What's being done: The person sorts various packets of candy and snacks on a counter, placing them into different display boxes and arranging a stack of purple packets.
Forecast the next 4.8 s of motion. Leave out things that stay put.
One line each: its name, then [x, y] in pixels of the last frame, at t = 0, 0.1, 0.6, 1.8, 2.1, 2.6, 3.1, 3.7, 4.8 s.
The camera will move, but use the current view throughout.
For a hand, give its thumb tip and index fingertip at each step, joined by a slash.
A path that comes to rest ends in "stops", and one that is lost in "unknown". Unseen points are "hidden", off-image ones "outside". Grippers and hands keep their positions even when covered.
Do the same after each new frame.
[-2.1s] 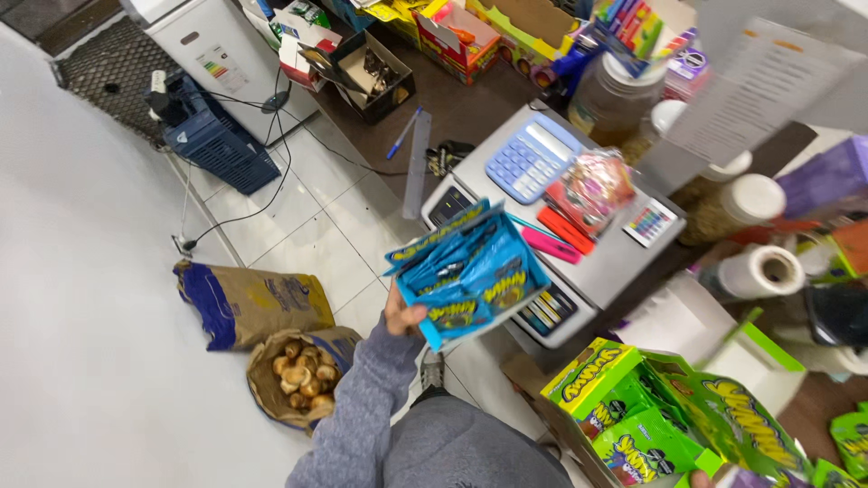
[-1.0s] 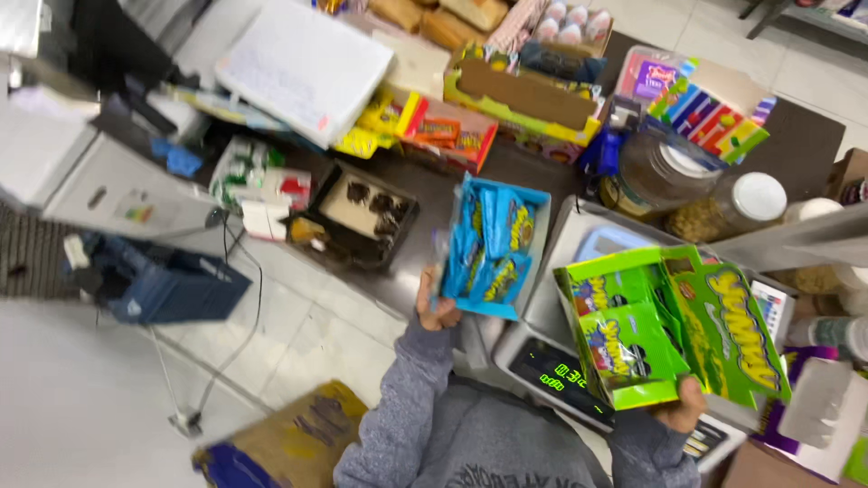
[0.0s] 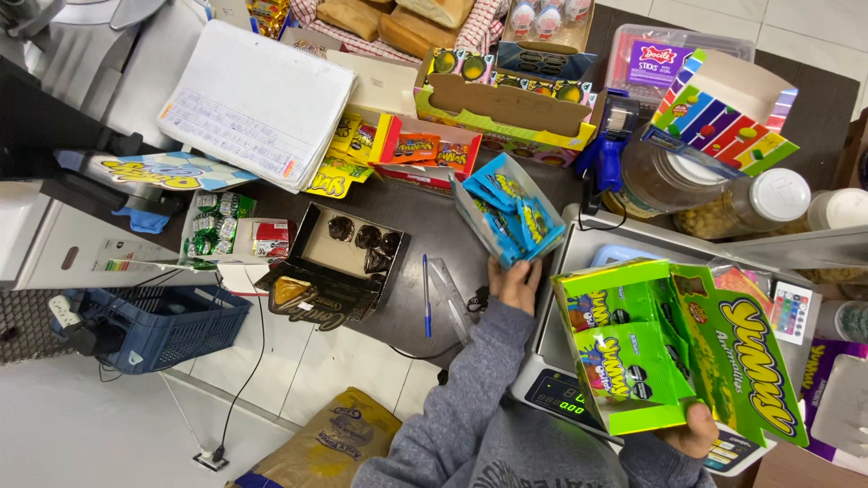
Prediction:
blue candy display box: [509, 210] [511, 206] [530, 182] [519, 173] stops
green Yummy Animalitos display box: [640, 346] [637, 346] [643, 351] [450, 312] [477, 281] [483, 234] [495, 238] stops
left hand: [530, 258]/[500, 243] [551, 253]/[506, 238] [534, 237]/[497, 211] [429, 253]/[468, 271] [426, 243]/[461, 257] [440, 263]/[432, 238] [445, 284]/[444, 256] [420, 329]/[426, 283] [455, 303]/[457, 289]
right hand: outside/[699, 426] outside/[697, 434] [703, 436]/[696, 375] [444, 412]/[465, 358] [494, 299]/[499, 277] [472, 271]/[478, 266] [479, 308]/[501, 294] [462, 331]/[469, 311] [472, 319]/[480, 314]

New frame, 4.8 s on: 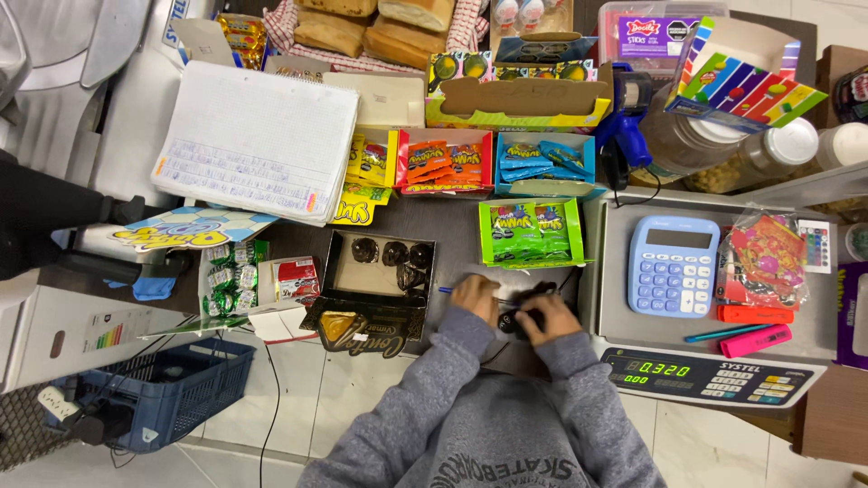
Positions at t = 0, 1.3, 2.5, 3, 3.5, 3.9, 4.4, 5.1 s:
clear plastic ruler: [505, 287] hidden hidden hidden [469, 324] stops
black strap bundle: [523, 306] [546, 315] stops
left hand: [495, 302]/[494, 288] [365, 343]/[357, 331] [345, 346]/[335, 325] [362, 356]/[348, 336] [431, 376]/[435, 385] [583, 431]/[574, 435] outside outside/[852, 362]
right hand: [515, 314]/[520, 307] [415, 290]/[434, 270] [362, 225]/[351, 192] [346, 224]/[343, 196] [535, 371]/[507, 329] outside/[693, 433] outside outside

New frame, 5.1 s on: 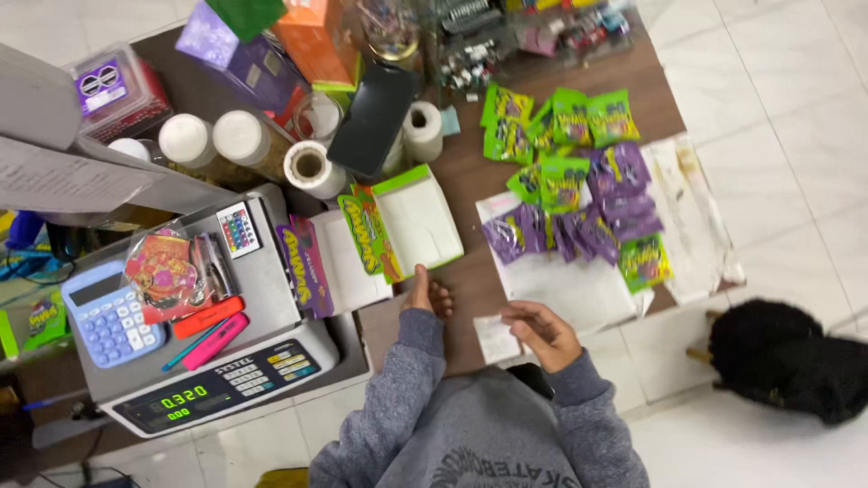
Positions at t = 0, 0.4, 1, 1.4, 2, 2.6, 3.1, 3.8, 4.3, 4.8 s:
green Yummy Pececitos display box: [410, 224] [433, 239] [474, 285] [479, 271] [474, 269] [488, 264] [481, 267] [484, 256] [473, 262] [475, 269]
green candy packet: [563, 183] [563, 183] [568, 176] [590, 173] [456, 263] [463, 259] [456, 265] [459, 265] [447, 265] [447, 265]
green candy packet: [644, 262] [644, 262] [644, 262] [644, 262] [644, 262] [642, 266] [655, 270] [495, 253] [487, 254] [487, 258]
green candy packet: [529, 184] [529, 184] [529, 184] [529, 184] [529, 184] [529, 184] [529, 184] [529, 184] [529, 184] [550, 191]
left hand: [420, 265]/[436, 288] [445, 276]/[445, 288] [440, 311]/[428, 324] [430, 274]/[411, 262] [431, 279]/[416, 261] [465, 278]/[465, 281] [448, 285]/[442, 278] [497, 286]/[496, 276] [502, 277]/[500, 273] [461, 291]/[458, 289]
right hand: [511, 325]/[508, 304] [524, 300]/[511, 287] [567, 193]/[568, 156] [585, 186]/[595, 175] [484, 264]/[473, 249] [626, 271]/[667, 257] [664, 279]/[654, 261] [507, 263]/[519, 258] [552, 190]/[536, 173] [545, 190]/[542, 172]

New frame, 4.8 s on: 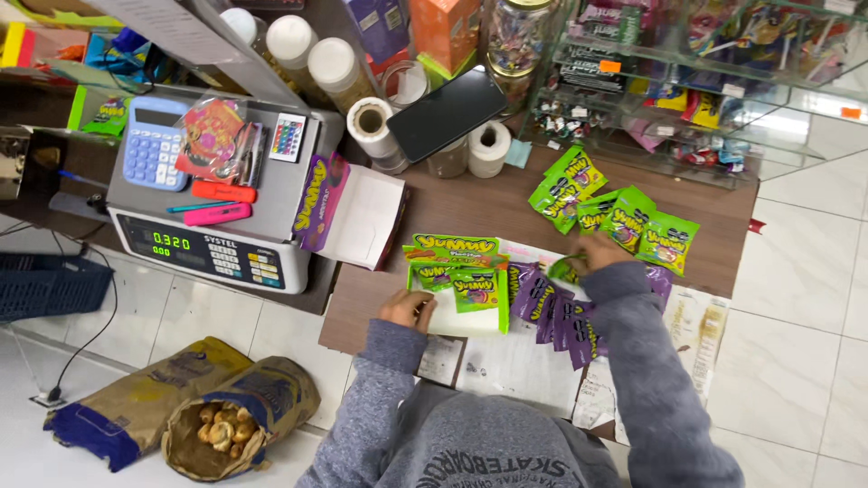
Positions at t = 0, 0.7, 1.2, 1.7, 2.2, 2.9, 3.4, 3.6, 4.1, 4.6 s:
green candy packet: [567, 267] [445, 291] [448, 283] [435, 285] [437, 287] [437, 287] hidden hidden hidden hidden
green candy packet: [666, 241] [666, 241] [666, 241] [666, 241] [666, 238] [682, 258] [486, 298] [476, 284] hidden hidden
pair of green candy packets: [623, 218] [623, 218] [623, 218] [623, 218] [626, 219] [628, 237] [387, 307] [364, 316] [420, 324] [436, 302]
left hand: [434, 302]/[433, 298] [435, 301]/[429, 275] [433, 290]/[430, 262] [443, 296]/[433, 274] [628, 222]/[590, 178] [604, 235]/[589, 228] [388, 296]/[377, 292] [385, 301]/[374, 294] [458, 297]/[450, 287] [465, 283]/[467, 281]
right hand: [566, 262]/[573, 245] [460, 297]/[472, 279] [462, 317]/[469, 289] [486, 310]/[480, 298] [642, 228]/[691, 252] [677, 254]/[700, 264] [497, 295]/[507, 286] [490, 297]/[489, 284] [463, 297]/[473, 285] [487, 297]/[475, 289]

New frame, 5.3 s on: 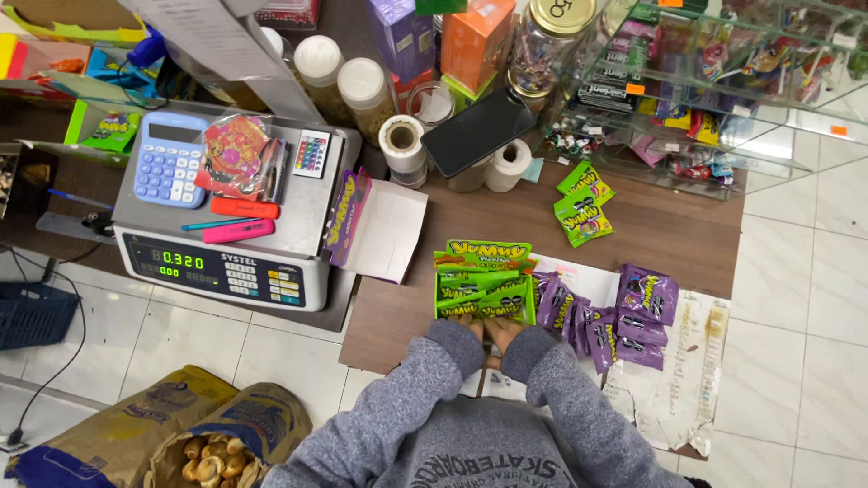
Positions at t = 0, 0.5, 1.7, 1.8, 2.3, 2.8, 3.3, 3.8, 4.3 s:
green Yummy Pececitos display box: [484, 287] [484, 287] [484, 287] [484, 287] [484, 287] [484, 288] [488, 282] [559, 239] [608, 202]
green candy packet: [582, 218] [573, 217] [490, 352] [472, 341] [467, 318] [461, 313] [463, 303] [527, 263] [576, 223]
green candy packet: [586, 183] [577, 185] [511, 416] [509, 421] [506, 323] [502, 311] [507, 305] [579, 273] [620, 232]
left hand: [475, 342]/[467, 323] [557, 287]/[551, 289] [485, 349]/[485, 329] [467, 337]/[467, 318] [464, 296]/[463, 298] [477, 341]/[472, 339] [469, 332]/[471, 327] [532, 286]/[530, 294] [565, 244]/[566, 241]
right hand: [479, 360]/[482, 326] [556, 236]/[593, 197] [497, 409]/[493, 374] [499, 429]/[494, 400] [504, 319]/[505, 307] [480, 346]/[486, 332] [498, 340]/[486, 328] [552, 295]/[542, 300] [590, 249]/[592, 249]

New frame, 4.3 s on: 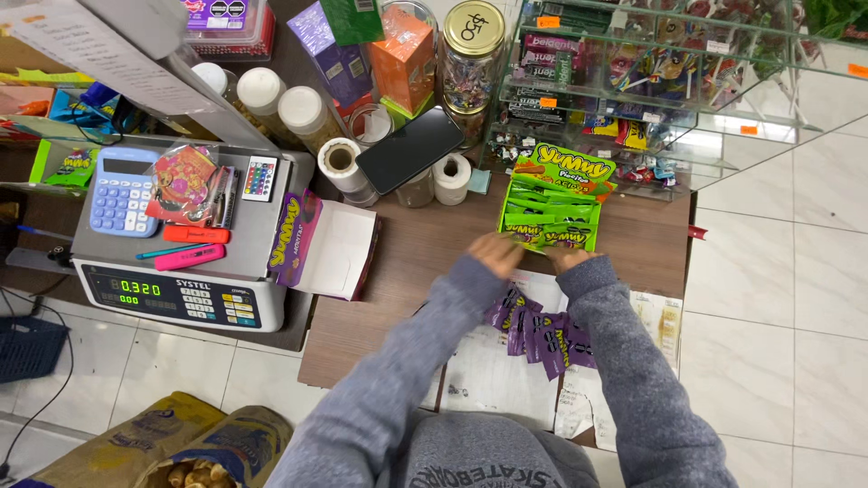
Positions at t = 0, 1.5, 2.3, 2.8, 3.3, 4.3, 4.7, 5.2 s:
purple Yummy display box: [327, 247] [327, 247] [408, 276] [397, 273] [397, 273] [397, 273] [410, 266] [410, 264]
small bunch of purple candy packets: [510, 309] [453, 338] [404, 267] [386, 267] [391, 252] stops
bunch of purple candy packets: [548, 339] [548, 339] [548, 339] [548, 339] [542, 344] [412, 270] [413, 278] [404, 276]
purple candy packet: hidden hidden hidden hidden [577, 350] [503, 323] [424, 279] [424, 279]
left hand: [516, 253]/[517, 250] [460, 357]/[440, 320] [380, 270]/[387, 265] [392, 291]/[392, 290] [529, 370]/[502, 330] [399, 272]/[394, 271] [388, 270]/[389, 269] [378, 263]/[391, 256]
right hand: [550, 257]/[553, 257] [486, 327]/[510, 322] [421, 266]/[423, 257] [430, 284]/[429, 266] [572, 359]/[575, 329] [506, 315]/[515, 310] [435, 269]/[440, 262] [435, 264]/[437, 264]

